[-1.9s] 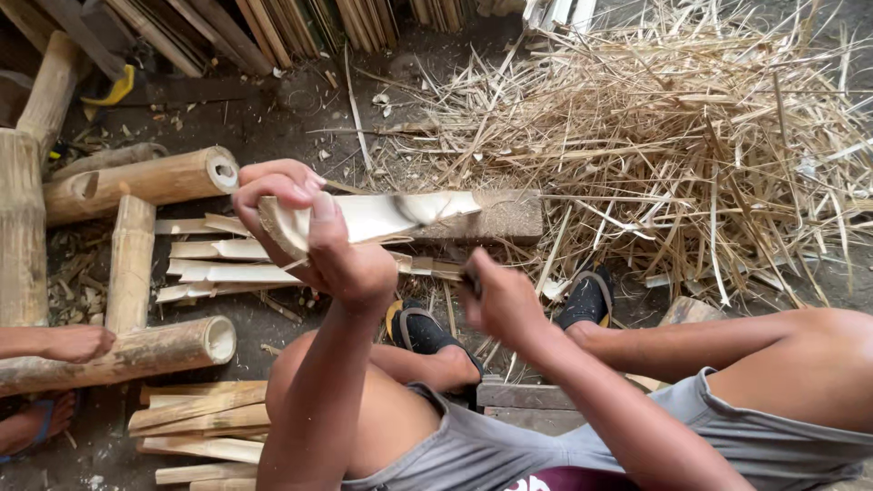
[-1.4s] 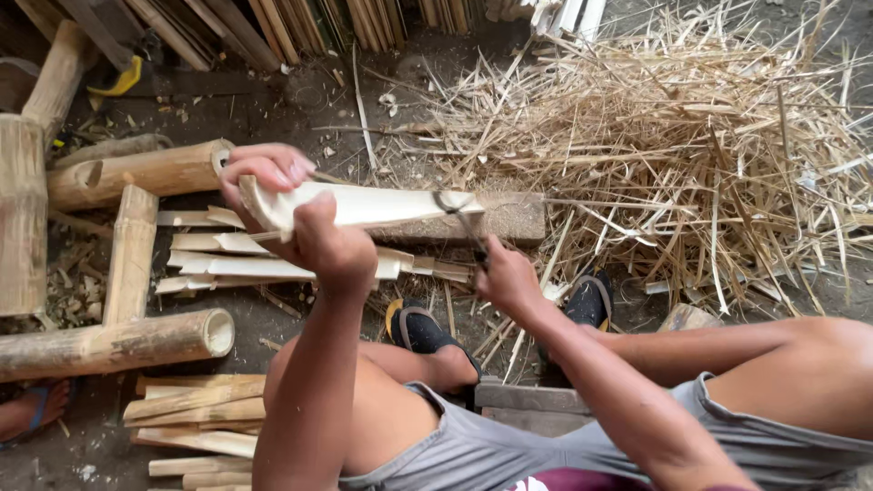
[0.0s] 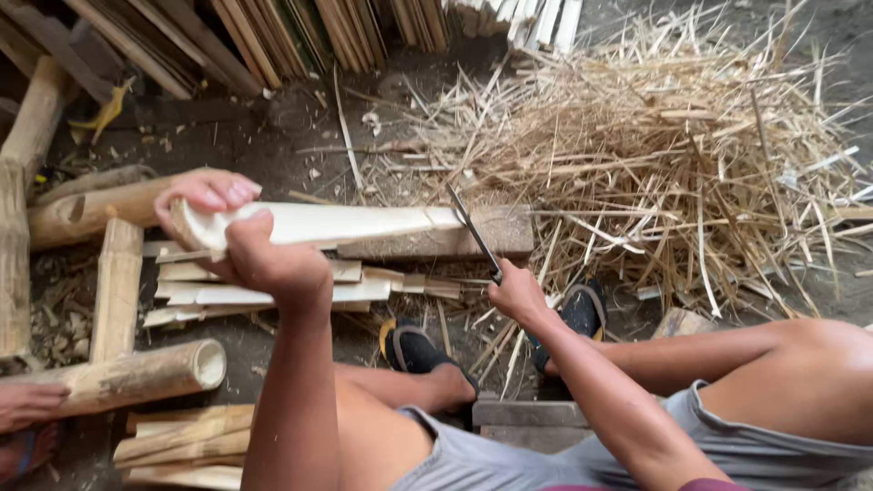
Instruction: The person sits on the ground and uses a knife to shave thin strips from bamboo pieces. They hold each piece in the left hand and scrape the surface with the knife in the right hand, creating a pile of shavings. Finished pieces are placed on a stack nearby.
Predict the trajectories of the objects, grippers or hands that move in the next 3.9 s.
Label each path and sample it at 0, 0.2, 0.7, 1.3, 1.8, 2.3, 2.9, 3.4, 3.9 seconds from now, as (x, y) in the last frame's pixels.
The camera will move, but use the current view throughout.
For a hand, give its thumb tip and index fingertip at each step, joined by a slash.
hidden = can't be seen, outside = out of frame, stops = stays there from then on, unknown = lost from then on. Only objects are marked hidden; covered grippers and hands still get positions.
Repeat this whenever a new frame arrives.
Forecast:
long knife with dark handle: (477, 239) (498, 238) (394, 236) (440, 235) (419, 240) (445, 245) (496, 248) (441, 227) (434, 231)
split bamboo slat: (327, 224) (344, 208) (395, 254) (369, 250) (368, 238) (346, 232) (349, 220) (364, 224) (338, 222)
left hand: (258, 214)/(218, 201) (264, 197)/(233, 182) (317, 254)/(330, 256) (263, 237)/(284, 243) (258, 241)/(275, 244) (219, 216)/(244, 227) (206, 220)/(300, 203) (258, 221)/(319, 232) (191, 199)/(267, 217)
right hand: (497, 287)/(505, 271) (513, 292)/(522, 281) (461, 312)/(470, 291) (468, 306)/(477, 288) (455, 305)/(464, 291) (479, 289)/(484, 278) (513, 294)/(522, 279) (476, 308)/(485, 290) (479, 292)/(484, 279)

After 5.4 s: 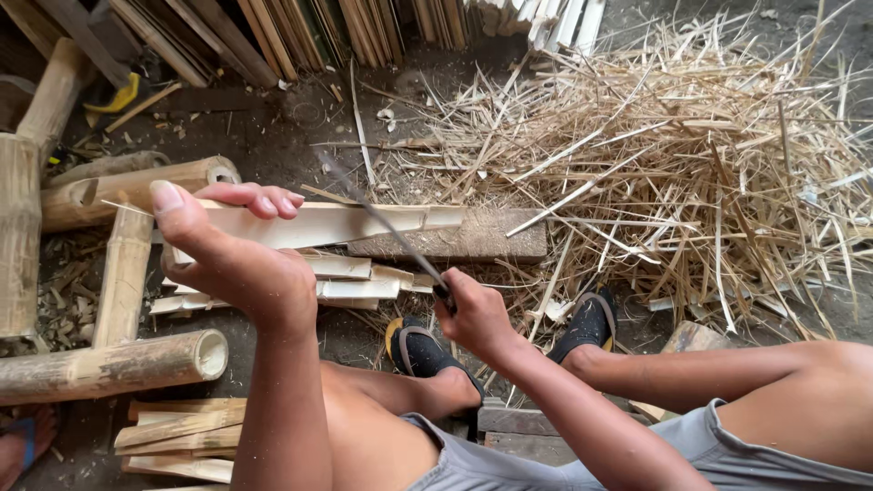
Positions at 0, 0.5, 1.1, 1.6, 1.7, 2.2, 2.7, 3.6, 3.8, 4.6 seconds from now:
long knife with dark handle: (396, 235) (504, 263) (418, 245) (448, 229) (429, 237) (428, 226) (463, 244) (450, 231) (484, 251) (571, 254)
split bamboo slat: (321, 226) (330, 198) (362, 196) (356, 188) (360, 192) (361, 178) (345, 193) (346, 168) (342, 171) (449, 234)
left hand: (163, 199)/(245, 214) (281, 181)/(263, 172) (344, 172)/(295, 165) (349, 162)/(300, 165) (347, 165)/(296, 164) (358, 180)/(301, 172) (326, 161)/(278, 161) (319, 117)/(210, 112) (309, 109)/(229, 93) (434, 198)/(431, 187)
right hand: (447, 298)/(450, 285) (517, 309)/(524, 299) (471, 309)/(478, 299) (485, 303)/(490, 295) (483, 306)/(491, 302) (492, 317)/(501, 308) (503, 310)/(503, 296) (482, 306)/(490, 297) (498, 295)/(504, 271) (560, 295)/(571, 295)

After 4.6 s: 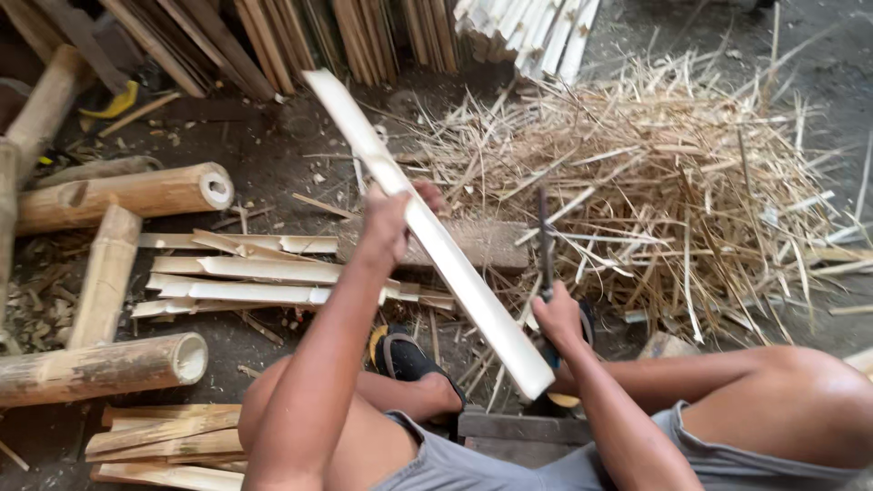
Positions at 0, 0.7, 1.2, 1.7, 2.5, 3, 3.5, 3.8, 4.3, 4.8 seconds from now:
long knife with dark handle: (546, 252) (477, 264) (377, 229) (341, 235) (464, 237) (429, 228) (462, 233) (458, 246) (433, 242) (472, 232)
split bamboo slat: (426, 229) (317, 209) (311, 220) (303, 220) (279, 211) (335, 216) (313, 203) (304, 201) (340, 204) (324, 202)
left hand: (411, 193)/(408, 183) (210, 163)/(221, 158) (198, 212)/(219, 205) (197, 196)/(215, 192) (127, 177)/(170, 192) (254, 209)/(258, 216) (183, 174)/(204, 193) (170, 179)/(211, 198) (265, 175)/(306, 186) (221, 143)/(258, 173)
right hand: (535, 292)/(546, 292) (494, 309)/(499, 295) (418, 309)/(429, 289) (416, 309)/(425, 291) (481, 272)/(484, 262) (439, 287)/(448, 272) (470, 278)/(478, 267) (467, 288)/(478, 275) (454, 306)/(462, 291) (489, 283)/(497, 269)

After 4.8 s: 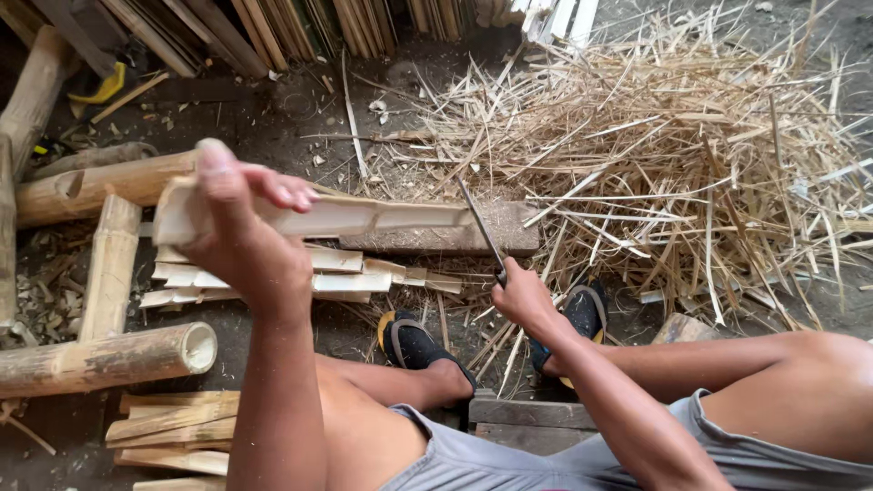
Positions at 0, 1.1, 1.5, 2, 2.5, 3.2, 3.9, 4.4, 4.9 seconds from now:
long knife with dark handle: (483, 232) (461, 221) (485, 228) (419, 208) (432, 209) (429, 211) (426, 203) (480, 235) (482, 248)
split bamboo slat: (327, 217) (319, 199) (297, 207) (342, 170) (330, 155) (327, 179) (327, 168) (310, 151) (307, 114)
left hand: (215, 160)/(256, 189) (209, 151)/(267, 196) (157, 153)/(212, 174) (296, 161)/(270, 155) (260, 137)/(248, 112) (328, 162)/(275, 172) (265, 143)/(209, 130) (237, 92)/(186, 79) (398, 153)/(398, 152)
right hand: (501, 285)/(509, 270) (498, 303)/(500, 293) (497, 283)/(506, 262) (473, 315)/(483, 307) (469, 296)/(478, 283) (459, 307)/(465, 294) (466, 292)/(473, 286) (497, 289)/(499, 277) (491, 302)/(497, 297)

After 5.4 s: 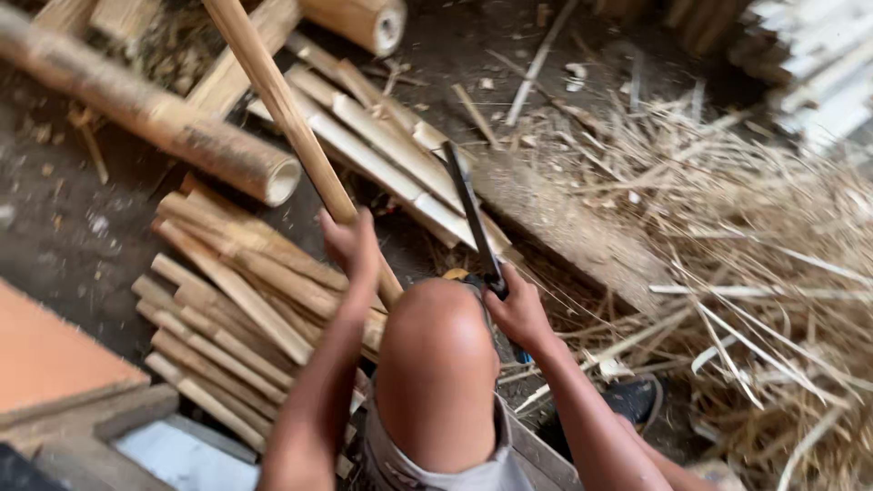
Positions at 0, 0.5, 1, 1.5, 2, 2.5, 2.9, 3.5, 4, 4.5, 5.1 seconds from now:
long knife with dark handle: (475, 222) (395, 208) (481, 141) (606, 148) (756, 260) (724, 313) (753, 296) (737, 308) (729, 283) (711, 303) (690, 293)
split bamboo slat: (303, 143) (244, 192) (577, 415) stops
split bamboo slat: (382, 170) (382, 170) (404, 72) outside outside outside outside outside outside outside outside
left hand: (364, 211)/(324, 209) (354, 248)/(315, 250) (447, 134)/(446, 143) (449, 43)/(453, 45) (858, 39)/(845, 37) outside/(866, 202) outside/(854, 277) (832, 300)/(845, 274) (804, 247)/(807, 231) (795, 218)/(815, 187) (824, 194)/(839, 165)
right hand: (488, 290)/(501, 278) (433, 255)/(439, 245) (486, 205)/(499, 210) (579, 233)/(592, 233) (698, 333)/(707, 335) (690, 384)/(713, 386) (698, 407)/(724, 399) (711, 392)/(740, 383) (690, 356)/(709, 341) (681, 340)/(704, 336) (656, 354)/(670, 349)

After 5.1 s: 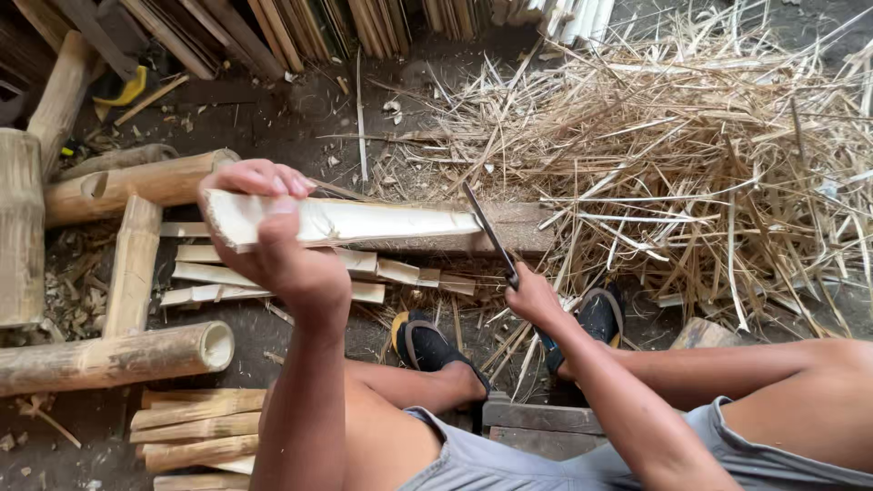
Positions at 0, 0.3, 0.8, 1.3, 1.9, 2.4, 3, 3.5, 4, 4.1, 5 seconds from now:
long knife with dark handle: (492, 237) (444, 233) (383, 234) (454, 254) (475, 261) (487, 252) (432, 251) (463, 227) (501, 237) (490, 244) (443, 259)
split bamboo slat: (348, 222) (380, 252) (391, 257) (372, 253) (349, 265) (341, 243) (403, 245) (378, 234) (351, 222) (338, 227) (351, 215)
left hand: (280, 218)/(263, 205) (301, 253)/(311, 258) (324, 282)/(316, 280) (286, 255)/(285, 259) (244, 244)/(252, 249) (201, 211)/(244, 220) (308, 241)/(372, 259) (235, 228)/(317, 242) (165, 200)/(257, 220) (157, 201)/(250, 214) (177, 185)/(263, 225)
right hand: (512, 294)/(519, 282) (488, 319)/(494, 304) (456, 322)/(463, 302) (464, 301)/(473, 282) (491, 297)/(494, 279) (509, 302)/(516, 283) (488, 324)/(495, 308) (492, 297)/(498, 278) (513, 281)/(515, 265) (507, 286)/(507, 267) (474, 303)/(476, 290)

